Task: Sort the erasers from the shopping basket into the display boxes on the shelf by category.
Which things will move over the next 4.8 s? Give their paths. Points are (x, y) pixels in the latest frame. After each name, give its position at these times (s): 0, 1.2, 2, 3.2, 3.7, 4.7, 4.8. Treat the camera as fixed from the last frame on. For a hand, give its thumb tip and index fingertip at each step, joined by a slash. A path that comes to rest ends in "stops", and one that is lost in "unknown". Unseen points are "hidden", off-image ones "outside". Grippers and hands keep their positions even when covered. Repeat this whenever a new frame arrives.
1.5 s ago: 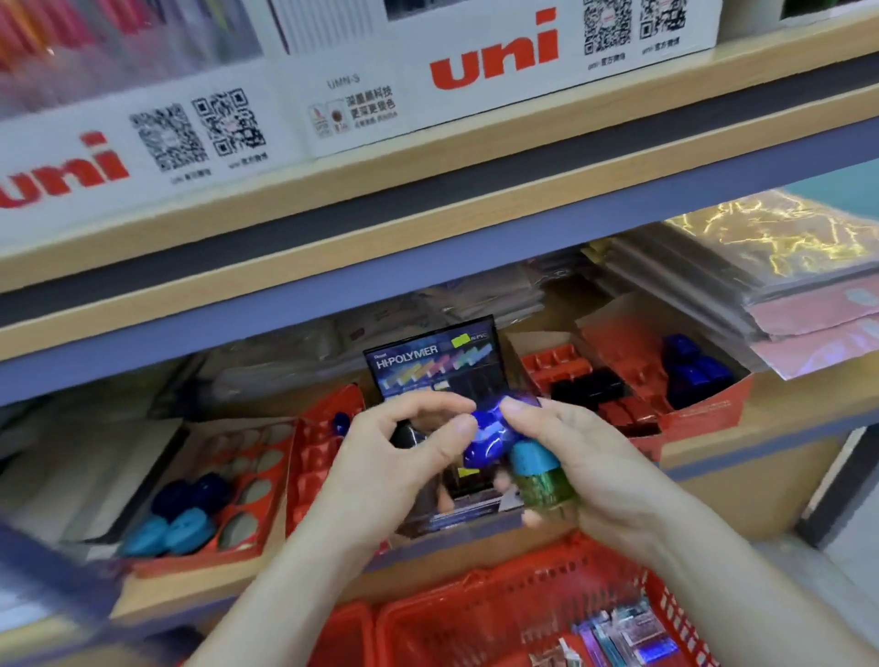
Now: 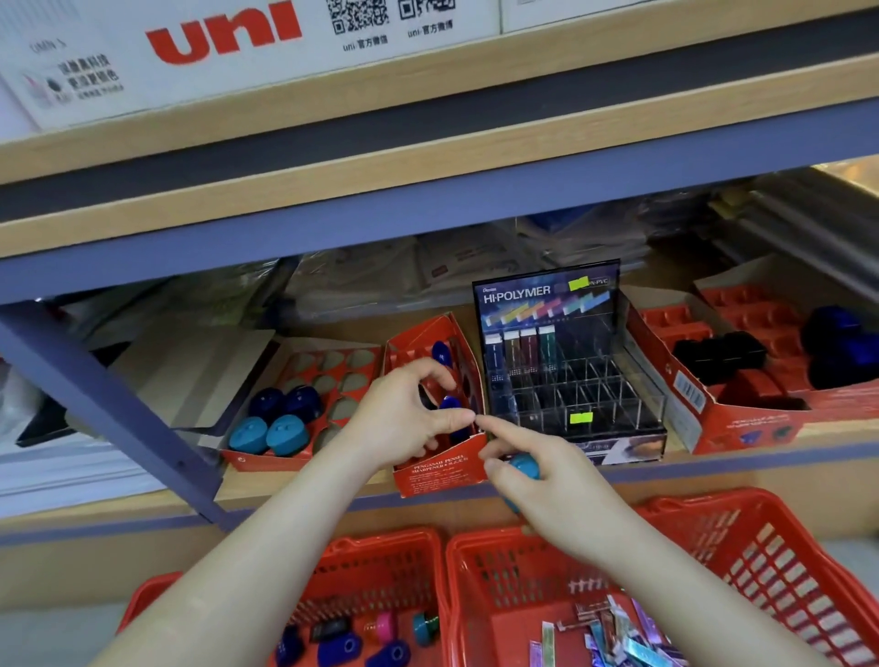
glossy blue oval sharpener: (453, 415) (458, 410) (458, 410) (424, 366) stops
teal-capped green sharpener: (522, 472) (526, 461) (521, 466) (514, 452) (350, 477) (286, 369) (285, 370)
left hand: (474, 413)/(457, 388) (443, 332)/(438, 305) (460, 362)/(457, 349) (419, 353)/(422, 327) (346, 496)/(364, 429) (288, 380)/(287, 351) (285, 380)/(288, 353)
right hand: (486, 458)/(465, 408) (485, 462)/(466, 426) (480, 462)/(463, 412) (494, 472)/(483, 413) (319, 523)/(347, 377) (328, 451)/(327, 433) (325, 450)/(325, 434)

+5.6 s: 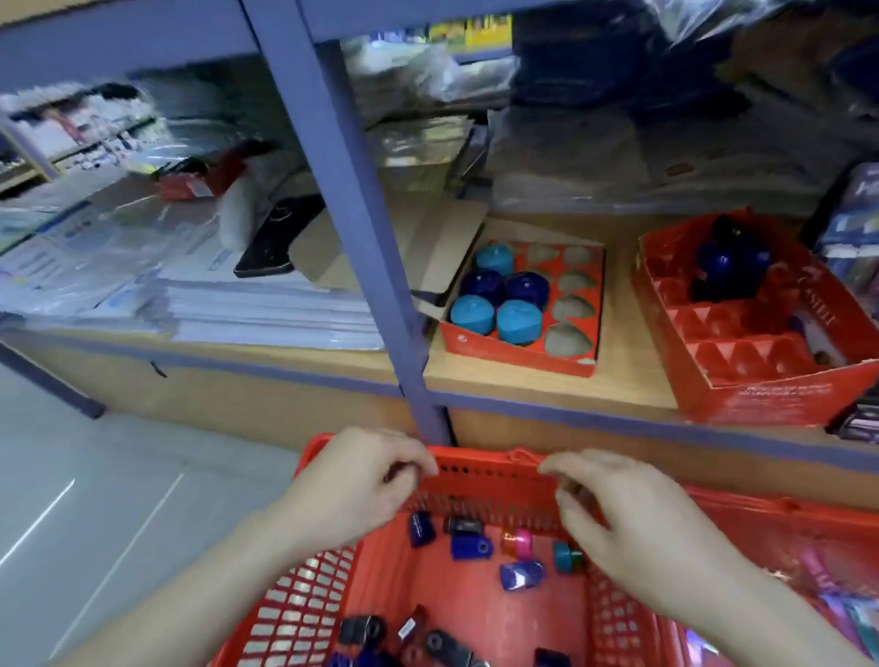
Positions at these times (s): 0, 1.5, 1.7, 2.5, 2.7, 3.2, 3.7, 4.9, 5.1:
blue rectangular sharpener: (471, 546) (452, 533) (451, 517) outside outside outside outside outside outside
blue sleeve eraser: (521, 575) (501, 549) (493, 525) outside outside outside outside outside outside
black sleeve eraser: (463, 525) (444, 561) (464, 539) outside outside outside outside outside outside
pink-capped orange sharpener: (518, 543) (481, 570) (489, 565) outside outside outside outside outside outside
left hand: (410, 471)/(435, 478) (458, 529)/(464, 522) (460, 520)/(473, 497) outside outside outside outside outside outside
right hand: (551, 500)/(525, 473) (484, 524)/(473, 546) (482, 503)/(473, 504) outside outside outside outside outside outside

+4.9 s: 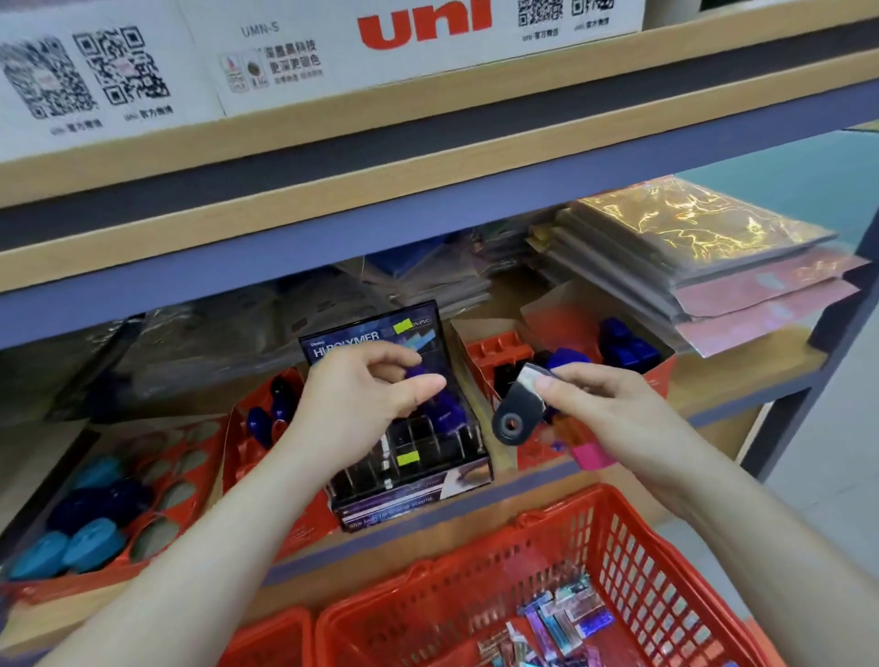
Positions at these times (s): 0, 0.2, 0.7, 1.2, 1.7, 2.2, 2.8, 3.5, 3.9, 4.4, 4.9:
blue rectangular sharpener: (434, 396) (460, 347) (575, 327) (589, 331) (591, 335) stops
blue sleeve eraser: (563, 363) (607, 353) (723, 338) (738, 336) (715, 323) (662, 330) (638, 342) (603, 342) (575, 318) (602, 356) (589, 362)
black sleeve eraser: (522, 406) (560, 398) (652, 363) (673, 354) (645, 348) (499, 319) (484, 345) hidden hidden hidden hidden
pink-capped orange sharpener: (586, 446) (622, 434) (715, 400) (736, 391) (711, 388) (689, 384) (665, 395) (647, 357) (725, 362) (714, 344) (637, 346)
left hand: (440, 377)/(426, 364) (463, 341)/(448, 320) (572, 324)/(572, 308) (601, 336)/(595, 321) (656, 368)/(682, 310) (492, 318)/(520, 295) (508, 348)/(483, 347) (616, 335)/(606, 327) (568, 327)/(564, 293) (611, 373)/(605, 343) (637, 404)/(643, 331)
right hand: (533, 379)/(521, 398) (564, 386)/(560, 393) (667, 349)/(670, 353) (686, 340)/(690, 354) (656, 333)/(656, 347) (644, 340)/(638, 314) (622, 348)/(633, 306) (584, 361)/(587, 345) (714, 326)/(700, 329) (712, 308)/(686, 324) (635, 334)/(627, 335)

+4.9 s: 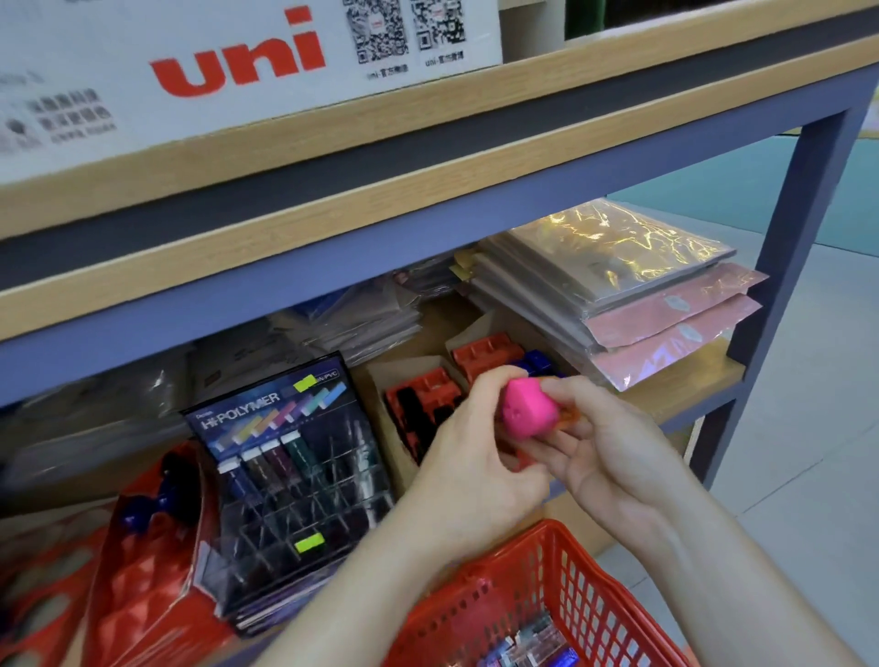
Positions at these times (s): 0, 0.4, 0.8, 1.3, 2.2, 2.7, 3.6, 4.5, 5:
blue sleeve eraser: (485, 426) (438, 462) hidden hidden hidden hidden hidden hidden hidden
pink-capped orange sharpener: (529, 408) (258, 554) outside outside outside outside stops
left hand: (545, 462)/(544, 382) (283, 598)/(258, 527) outside outside outside outside outside outside outside
right hand: (536, 386)/(532, 383) (290, 504)/(300, 550) outside outside/(5, 655) outside/(9, 652) outside outside outside unknown

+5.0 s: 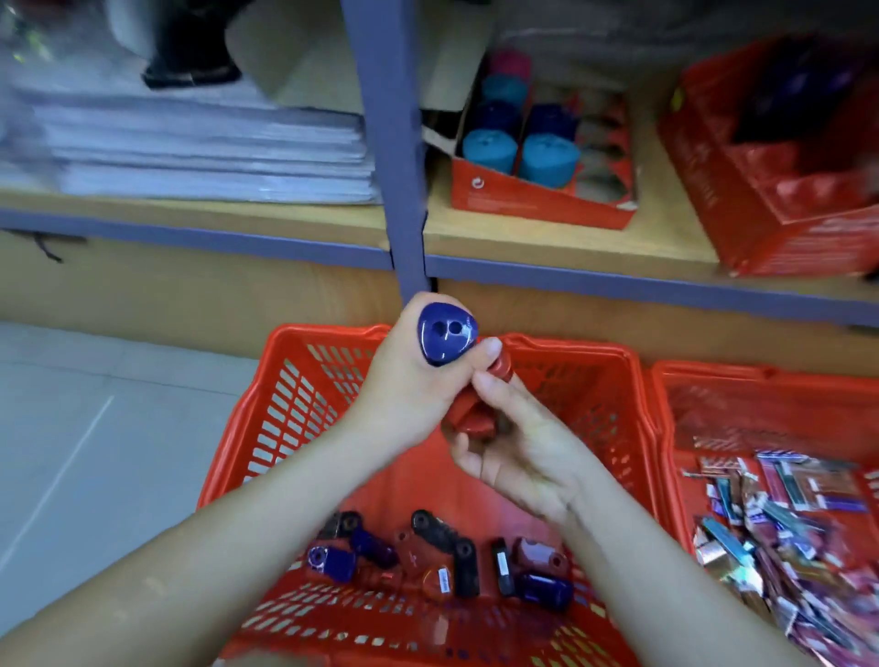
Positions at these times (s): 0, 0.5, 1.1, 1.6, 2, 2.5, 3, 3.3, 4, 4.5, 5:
navy round-capped sharpener: (446, 334) (678, 268) (860, 262) (614, 96) (602, 142) (612, 130) stops
navy round-capped sharpener: hidden hidden outside outside outside outside outside (816, 138) (617, 158) (615, 163) (612, 171)
red sleeve eraser: (477, 392) (752, 346) outside outside outside outside outside outside outside outside outside
dark red sleeve eraser: (533, 467) (752, 421) outside outside outside outside outside outside outside outside outside
left hand: (500, 347)/(469, 325) (807, 299)/(695, 296) outside (615, 131)/(634, 59) (595, 152)/(632, 98) (617, 129)/(619, 100) outside (864, 152)/(845, 80) (644, 172)/(630, 133) (645, 156)/(629, 122) (637, 161)/(621, 131)

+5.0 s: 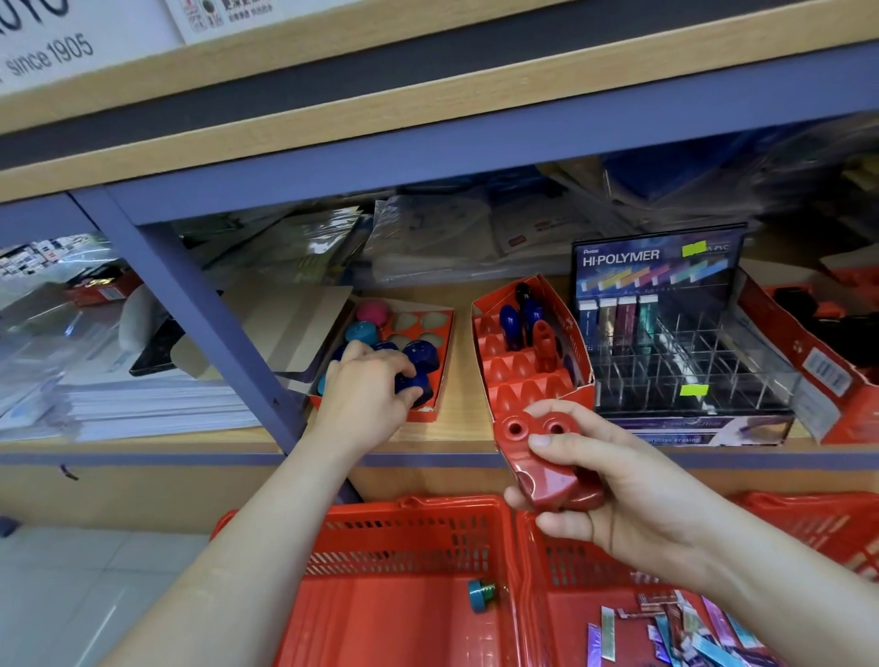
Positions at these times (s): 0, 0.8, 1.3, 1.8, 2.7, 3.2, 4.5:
red sleeve eraser: (534, 461) (591, 435) outside (864, 342) (869, 359) (871, 368) (871, 368)
dark red sleeve eraser: (574, 465) (741, 476) outside outside outside outside (864, 263)
left hand: (421, 381)/(414, 360) (594, 437)/(598, 387) outside outside outside (845, 238)/(851, 208) (586, 389)/(618, 404)
right hand: (526, 452)/(509, 415) (619, 429)/(599, 389) outside outside outside outside (791, 426)/(756, 426)

